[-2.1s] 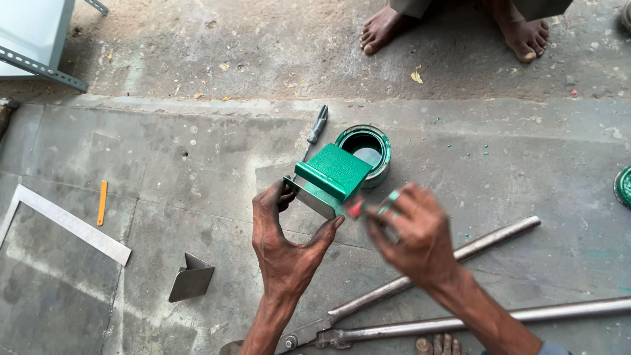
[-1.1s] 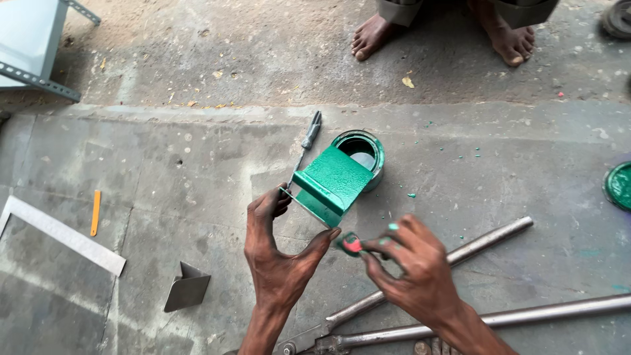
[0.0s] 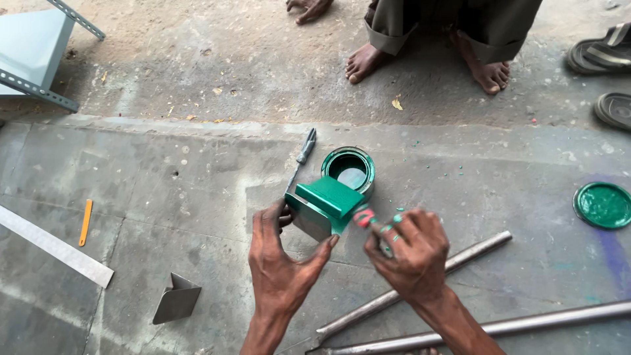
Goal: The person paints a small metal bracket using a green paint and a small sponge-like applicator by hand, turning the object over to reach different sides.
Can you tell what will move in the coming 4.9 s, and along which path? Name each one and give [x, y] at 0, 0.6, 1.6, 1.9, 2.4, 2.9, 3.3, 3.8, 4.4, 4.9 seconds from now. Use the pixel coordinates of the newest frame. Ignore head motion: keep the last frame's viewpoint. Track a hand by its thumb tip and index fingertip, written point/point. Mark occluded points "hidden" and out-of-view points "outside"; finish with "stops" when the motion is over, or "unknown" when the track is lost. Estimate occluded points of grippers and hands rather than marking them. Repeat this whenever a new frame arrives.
bent metal bracket, partly painted green: [322, 207] [329, 201] [332, 221] [358, 266] [350, 281] [342, 279] [347, 285] [351, 293] [354, 298] [352, 299]
small red paint applicator with green tip: [365, 218] [342, 248] [411, 264] [370, 235] [349, 236] [385, 241] [373, 264] [362, 250] [348, 269] [352, 276]
left hand: [333, 242]/[286, 200] [328, 244]/[283, 197] [321, 260]/[293, 208] [321, 295]/[345, 264] [311, 309]/[343, 284] [310, 315]/[339, 282] [314, 331]/[334, 280] [315, 339]/[331, 287] [317, 336]/[333, 280] [320, 336]/[336, 286]
right hand: [367, 232]/[372, 224] [356, 253]/[361, 243] [423, 269]/[427, 255] [393, 238]/[379, 229] [370, 238]/[356, 234] [420, 261]/[407, 255] [406, 264]/[393, 262] [394, 260]/[385, 261] [378, 267]/[361, 265] [375, 267]/[364, 266]

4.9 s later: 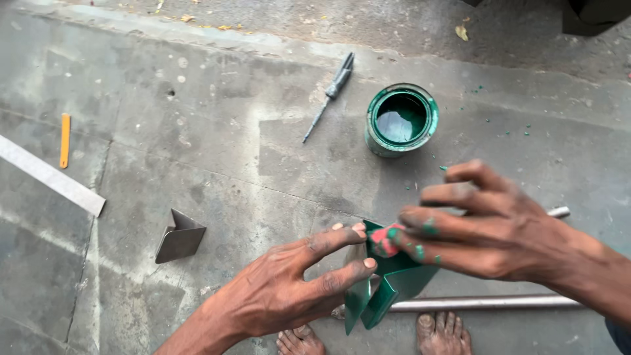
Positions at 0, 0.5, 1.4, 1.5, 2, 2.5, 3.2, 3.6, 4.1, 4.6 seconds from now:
bent metal bracket, partly painted green: [387, 277] [353, 220] [346, 196] [350, 197] [354, 198] [355, 204] [351, 204] [354, 205] [352, 206] [313, 176]
small red paint applicator with green tip: [385, 242] [460, 114] [464, 99] [433, 174] [383, 218] [392, 202] [385, 221] [381, 232] [387, 230] [458, 128]
left hand: [341, 307]/[373, 265] [340, 281]/[377, 266] [341, 273]/[371, 245] [340, 266]/[373, 241] [334, 260]/[365, 241] [330, 261]/[359, 246] [321, 264]/[355, 250] [330, 261]/[366, 244] [340, 265]/[372, 244] [322, 205]/[295, 148]
right hand: [415, 233]/[404, 234] [483, 126]/[486, 112] [483, 119]/[491, 112] [458, 182]/[459, 171] [395, 227]/[398, 214] [387, 216]/[390, 204] [376, 236]/[377, 223] [397, 238]/[397, 221] [398, 236]/[397, 222] [468, 145]/[475, 129]

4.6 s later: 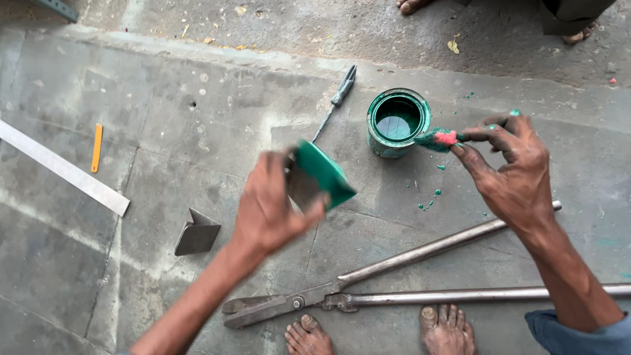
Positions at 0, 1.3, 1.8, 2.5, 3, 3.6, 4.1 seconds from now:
bent metal bracket, partly painted green: [317, 179] [332, 178] [338, 176] [339, 171] [338, 171] [344, 173] [344, 172]
small red paint applicator with green tip: [444, 139] [443, 106] [442, 105] [403, 136] [369, 154] [365, 161] hidden
left hand: [324, 206]/[302, 154] [336, 146]/[313, 163] [339, 135]/[322, 151] [350, 132]/[324, 151] [360, 140]/[333, 148] [365, 141]/[348, 144] [365, 144]/[345, 131]
right hand: [453, 154]/[458, 140] [451, 105]/[456, 105] [456, 108]/[458, 103] [419, 139]/[414, 129] [379, 174]/[378, 159] [377, 173]/[379, 163] [371, 170]/[373, 168]

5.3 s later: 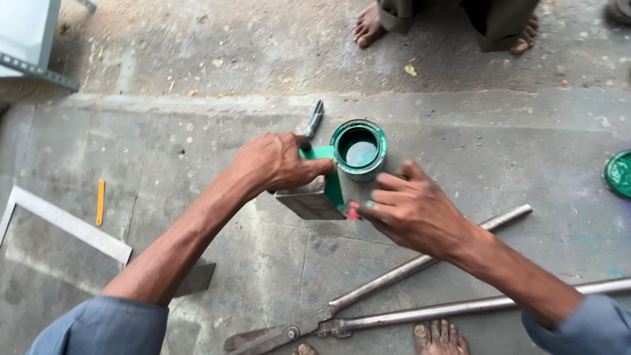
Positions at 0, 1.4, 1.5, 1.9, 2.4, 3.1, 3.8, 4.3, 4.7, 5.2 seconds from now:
bent metal bracket, partly painted green: [314, 192] [312, 204] [312, 202] [308, 201] [303, 199] [302, 207] [301, 214] [311, 212] [305, 217] [302, 206]
small red paint applicator with green tip: [353, 210] [341, 188] [342, 192] [347, 220] [364, 211] [315, 209] [347, 224] [327, 197] [324, 198] [372, 235]
left hand: [334, 169]/[301, 156] [328, 179]/[294, 182] [329, 179]/[295, 179] [323, 179]/[291, 169] [312, 181]/[284, 163] [309, 192]/[291, 176] [314, 196]/[291, 180] [317, 190]/[293, 183] [317, 194]/[294, 189] [310, 199]/[287, 175]
right hand: [358, 207]/[361, 200] [353, 201]/[354, 190] [353, 210]/[353, 199] [357, 222]/[359, 212] [382, 222]/[381, 210] [329, 222]/[330, 217] [357, 231]/[360, 224] [334, 212]/[344, 205] [332, 207]/[338, 203] [386, 244]/[389, 234]

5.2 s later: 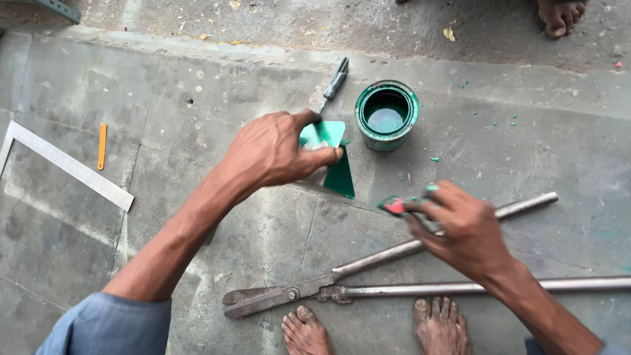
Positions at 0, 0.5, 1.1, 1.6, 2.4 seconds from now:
bent metal bracket, partly painted green: [326, 166] [332, 176] [333, 174] [347, 169] [354, 175]
small red paint applicator with green tip: [395, 207] [436, 211] [423, 222] [470, 214] [483, 203]
left hand: [338, 159]/[313, 129] [344, 199]/[331, 129] [338, 176]/[316, 127] [308, 155]/[322, 140] [356, 214]/[319, 161]
right hand: [409, 218]/[414, 208] [450, 226]/[454, 209] [435, 232]/[444, 227] [482, 227]/[490, 215] [493, 216]/[500, 213]

